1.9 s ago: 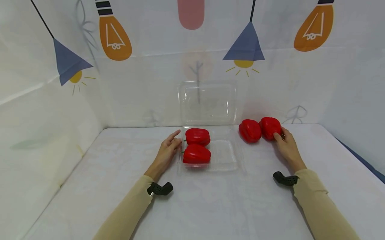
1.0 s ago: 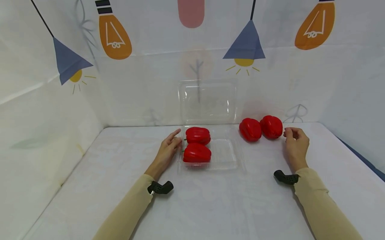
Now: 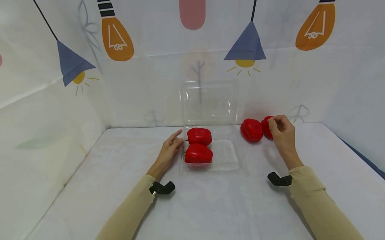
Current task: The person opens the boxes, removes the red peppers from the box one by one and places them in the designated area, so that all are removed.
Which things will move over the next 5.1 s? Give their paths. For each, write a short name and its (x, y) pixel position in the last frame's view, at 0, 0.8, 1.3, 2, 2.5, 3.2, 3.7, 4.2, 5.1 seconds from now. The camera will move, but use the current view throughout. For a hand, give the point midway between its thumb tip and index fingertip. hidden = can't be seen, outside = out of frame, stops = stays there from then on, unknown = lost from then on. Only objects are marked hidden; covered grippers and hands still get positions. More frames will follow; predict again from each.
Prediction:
right hand: (272, 121) (241, 134) (227, 144) (212, 147) (193, 152) (193, 154) (194, 152) (195, 150) (199, 149)

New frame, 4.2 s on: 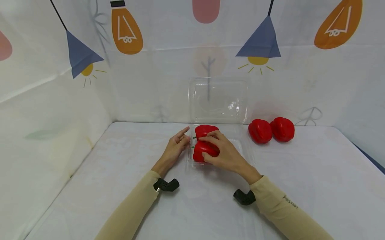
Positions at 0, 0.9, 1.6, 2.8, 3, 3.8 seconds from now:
red bell pepper: (206, 151) (210, 148) (229, 134) (243, 136) (246, 139) (257, 138)
right hand: (202, 150) (206, 149) (229, 132) (250, 130) (252, 132) (264, 131)

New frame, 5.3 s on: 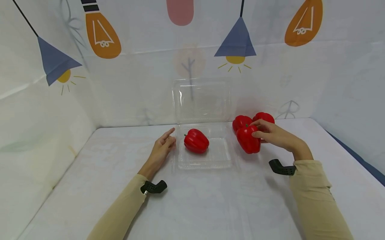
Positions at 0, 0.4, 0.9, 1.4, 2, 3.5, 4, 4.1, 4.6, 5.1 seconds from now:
red bell pepper: (248, 139) (250, 140) (252, 143) (254, 143) (255, 143) (251, 144) stops
right hand: (254, 133) (256, 134) (258, 136) (259, 136) (262, 136) (261, 136) (264, 125) (264, 124) (262, 120) (256, 121)

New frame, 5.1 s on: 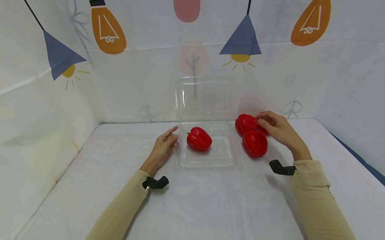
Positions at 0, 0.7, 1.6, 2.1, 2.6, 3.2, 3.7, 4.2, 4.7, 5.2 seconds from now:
right hand: (260, 120) (246, 124) (229, 133) (223, 137) (216, 141) (208, 145) (205, 146) (205, 144) (205, 143) (207, 139)

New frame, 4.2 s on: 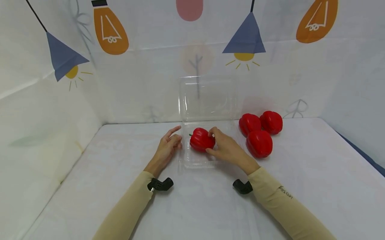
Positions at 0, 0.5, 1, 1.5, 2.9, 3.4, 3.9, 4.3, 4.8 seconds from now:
red bell pepper: (202, 140) (203, 140) (206, 138) (208, 134) (229, 124) (236, 123) (241, 123) (245, 124) (254, 120)
right hand: (209, 145) (208, 143) (211, 139) (215, 135) (238, 123) (246, 121) (250, 122) (254, 122) (263, 118)

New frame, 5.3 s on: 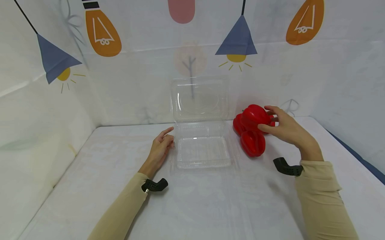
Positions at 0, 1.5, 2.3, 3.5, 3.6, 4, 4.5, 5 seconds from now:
red bell pepper: (256, 118) (273, 121) (277, 126) (279, 135) (279, 135) (278, 140) stops
clear plastic clamshell box: (202, 130) (202, 130) (202, 130) (202, 130) (202, 130) (202, 133) (202, 139) (202, 145)
left hand: (172, 133) (172, 133) (172, 132) (173, 133) (173, 134) (173, 136) (172, 142) (171, 147)
right hand: (265, 118) (280, 120) (286, 126) (288, 136) (287, 137) (286, 141) (285, 140) (281, 141)

